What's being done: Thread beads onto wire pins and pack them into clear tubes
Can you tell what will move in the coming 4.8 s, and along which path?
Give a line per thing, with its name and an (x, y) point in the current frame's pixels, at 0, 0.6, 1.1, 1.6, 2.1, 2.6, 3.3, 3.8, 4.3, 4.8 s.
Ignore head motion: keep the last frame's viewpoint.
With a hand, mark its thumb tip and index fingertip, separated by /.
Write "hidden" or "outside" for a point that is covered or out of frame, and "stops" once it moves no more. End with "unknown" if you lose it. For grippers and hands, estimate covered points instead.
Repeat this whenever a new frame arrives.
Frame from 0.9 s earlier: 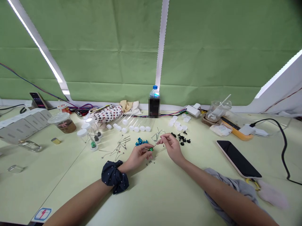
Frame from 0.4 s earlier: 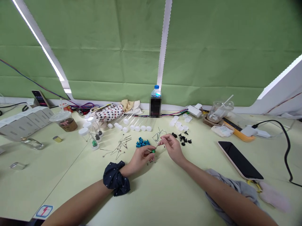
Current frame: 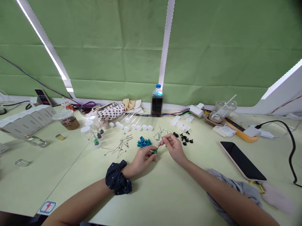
green bead: (155, 152) (155, 151) (156, 152) (155, 152) (156, 155) (152, 149) (150, 144) stops
straight wire pin: (159, 146) (158, 146) (159, 144) (158, 145) (158, 146) (152, 139) (149, 136) stops
left hand: (157, 155)/(159, 151) (157, 154)/(159, 150) (157, 154)/(159, 150) (158, 157)/(160, 151) (157, 153)/(159, 152) (152, 146)/(154, 144) (150, 143)/(152, 140) stops
right hand: (164, 139)/(163, 140) (163, 140)/(162, 142) (163, 140)/(161, 140) (162, 140)/(158, 140) (161, 142)/(156, 140) (164, 137)/(162, 135) (159, 145)/(160, 144) (165, 145)/(164, 147) (169, 149)/(165, 149) (176, 150)/(170, 150)

